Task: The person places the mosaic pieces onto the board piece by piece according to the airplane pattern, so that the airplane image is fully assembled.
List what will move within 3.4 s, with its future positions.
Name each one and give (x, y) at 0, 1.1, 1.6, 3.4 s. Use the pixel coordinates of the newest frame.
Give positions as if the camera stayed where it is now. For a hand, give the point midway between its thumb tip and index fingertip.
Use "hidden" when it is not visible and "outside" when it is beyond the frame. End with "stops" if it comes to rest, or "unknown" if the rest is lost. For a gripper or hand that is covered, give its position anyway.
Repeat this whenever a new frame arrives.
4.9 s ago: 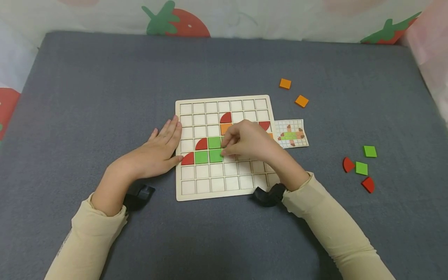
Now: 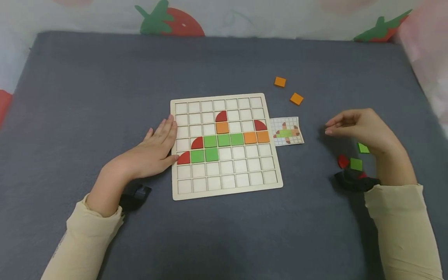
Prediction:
green square tile: (363, 148) (360, 147) (350, 147) (244, 144)

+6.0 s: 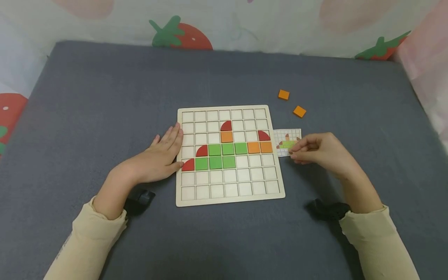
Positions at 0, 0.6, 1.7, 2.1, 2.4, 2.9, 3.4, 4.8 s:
green square tile: (358, 177) (358, 177) (358, 177) (358, 177) (351, 165) (349, 164) (344, 162) hidden
red quarter-circle tile: (364, 193) (364, 193) (364, 193) (360, 187) (350, 179) stops
right hand: (285, 154) (324, 161) (351, 179) (351, 179) (343, 167) (337, 163) (333, 160) unknown

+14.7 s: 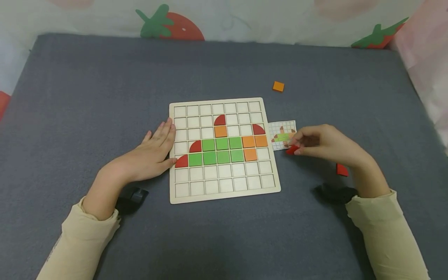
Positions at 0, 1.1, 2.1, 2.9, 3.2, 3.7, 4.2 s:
red quarter-circle tile: (293, 149) (262, 154) stops
red quarter-circle tile: (342, 170) (342, 170) (342, 170) (342, 170) (335, 166) (319, 158) (318, 159)
right hand: (286, 149) (259, 150) (289, 148) (334, 164) (327, 162) (310, 152) (291, 107)

